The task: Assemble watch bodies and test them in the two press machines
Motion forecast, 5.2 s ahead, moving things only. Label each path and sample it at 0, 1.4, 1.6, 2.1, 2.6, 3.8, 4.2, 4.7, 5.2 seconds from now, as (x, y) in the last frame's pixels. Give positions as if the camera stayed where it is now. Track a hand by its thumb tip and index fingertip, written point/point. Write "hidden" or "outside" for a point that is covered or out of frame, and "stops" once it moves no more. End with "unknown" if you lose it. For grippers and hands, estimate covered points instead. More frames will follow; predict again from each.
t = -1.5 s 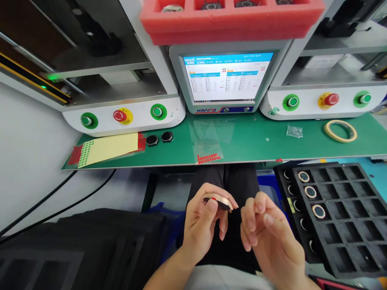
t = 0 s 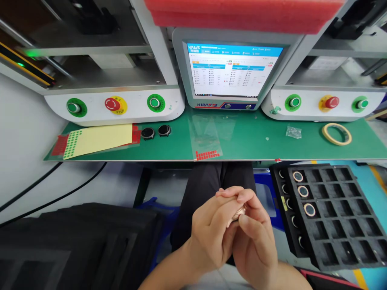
rose-gold smartwatch body: (238, 215) (236, 229) (236, 231) (234, 232) (232, 227) (222, 198) (196, 156) (192, 133) (192, 133)
left hand: (237, 222)/(248, 206) (229, 202)/(243, 225) (229, 208)/(245, 218) (226, 208)/(245, 218) (223, 202)/(241, 233) (218, 180)/(224, 201) (194, 146)/(200, 153) (192, 131)/(191, 129) (192, 132)/(191, 129)
right hand: (242, 214)/(241, 206) (233, 257)/(258, 214) (234, 265)/(251, 218) (233, 256)/(250, 221) (237, 256)/(256, 209) (226, 216)/(241, 184) (221, 176)/(225, 161) (198, 154)/(197, 154) (200, 153)/(200, 156)

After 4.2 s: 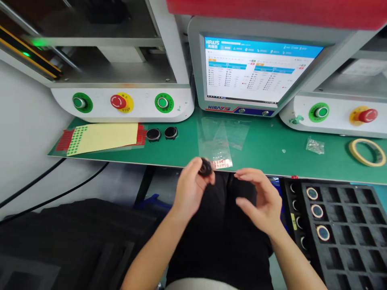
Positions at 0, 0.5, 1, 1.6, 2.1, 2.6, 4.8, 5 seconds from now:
rose-gold smartwatch body: (205, 168) (201, 137) stops
small red sticker: hidden hidden hidden hidden (211, 172) (239, 245) hidden hidden
left hand: (203, 157)/(210, 164) (201, 136)/(200, 134) (201, 137)/(200, 133) (201, 137)/(200, 134) (184, 156)/(195, 153) (236, 249)/(239, 253) unknown
right hand: (233, 198)/(239, 179) (206, 162)/(205, 162) (208, 161)/(208, 164) (208, 163)/(207, 158) (213, 174)/(212, 173) (236, 240)/(243, 251) unknown

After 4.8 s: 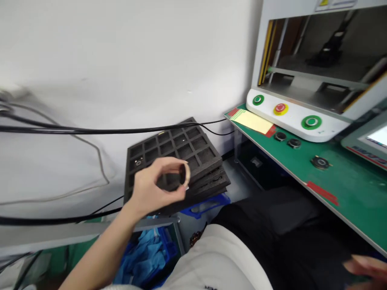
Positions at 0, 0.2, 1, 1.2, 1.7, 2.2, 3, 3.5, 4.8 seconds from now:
rose-gold smartwatch body: (184, 175) (244, 195) (348, 262) (342, 247) (359, 242) (361, 251) (360, 248) (346, 213) (332, 225)
small red sticker: hidden hidden (350, 223) (360, 230) (368, 247) (380, 270) (370, 261) (346, 207) (334, 225)
left hand: (181, 182)/(181, 161) (239, 205)/(249, 181) outside/(379, 257) (335, 261)/(374, 242) (336, 262)/(372, 235) (352, 282)/(386, 242) (352, 277)/(386, 239) (338, 214)/(362, 215) (335, 227)/(346, 235)

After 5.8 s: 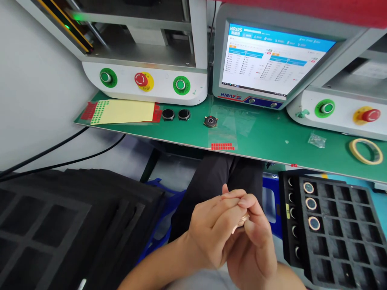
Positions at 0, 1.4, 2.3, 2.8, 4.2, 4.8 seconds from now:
rose-gold smartwatch body: (210, 122) (210, 122) (210, 122) (211, 119) hidden (231, 111)
rose-gold smartwatch body: (241, 222) (240, 225) (229, 208) (258, 129) (251, 127) (248, 128)
left hand: (244, 230)/(251, 212) (237, 206)/(245, 217) (225, 187)/(236, 204) (217, 126)/(213, 114) unknown
right hand: (249, 217)/(243, 208) (229, 237)/(260, 206) (221, 224)/(243, 196) (250, 135)/(262, 127) (242, 132)/(247, 129) (241, 128)/(246, 123)

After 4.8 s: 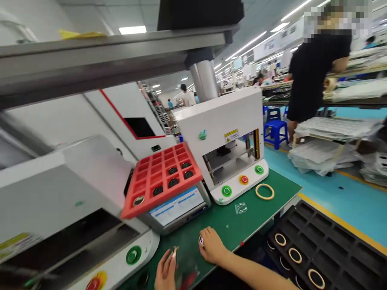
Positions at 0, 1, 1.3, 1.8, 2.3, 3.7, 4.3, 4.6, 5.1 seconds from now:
rose-gold smartwatch body: (174, 254) (190, 251) (194, 245) (193, 246) (194, 246) (194, 246) (194, 246) (194, 243) (197, 244)
rose-gold smartwatch body: hidden hidden hidden hidden hidden (222, 157) (224, 174) (214, 219) (210, 245)
clear sheet of red stickers: (187, 270) (187, 270) (187, 270) (187, 270) (187, 270) (187, 270) (187, 270) (187, 270) outside
left hand: (172, 256)/(170, 253) (191, 249)/(190, 245) (196, 245)/(193, 241) (195, 244)/(192, 240) (195, 245)/(192, 240) (193, 253)/(192, 243) (193, 253)/(192, 243) (193, 244)/(191, 241) (194, 242)/(191, 241)
right hand: (197, 246)/(199, 237) (199, 244)/(199, 234) (201, 242)/(200, 233) (201, 240)/(201, 231) (202, 238)/(203, 231) (219, 151)/(220, 148) (222, 167)/(223, 169) (219, 216)/(209, 217) (216, 248)/(214, 236)

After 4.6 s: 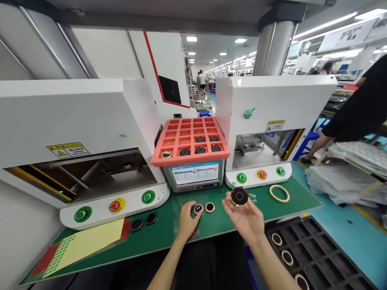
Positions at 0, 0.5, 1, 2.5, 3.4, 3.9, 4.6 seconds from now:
rose-gold smartwatch body: (198, 209) (201, 210) (199, 209) (199, 209) (199, 209) (199, 208) (122, 167)
rose-gold smartwatch body: (239, 196) (234, 216) (249, 223) (225, 217) hidden hidden hidden
rose-gold smartwatch body: (126, 166) (126, 166) (126, 166) hidden (183, 226) stops
clear sheet of red stickers: (193, 230) (206, 258) (203, 249) (184, 231) stops
left hand: (200, 209)/(198, 206) (201, 208)/(198, 206) (193, 229)/(189, 218) unknown
right hand: (247, 195)/(233, 193) (242, 221)/(238, 210) (255, 228)/(253, 221) (227, 222)/(223, 214) (207, 212)/(207, 204) (207, 211)/(207, 204) (213, 213)/(208, 205)

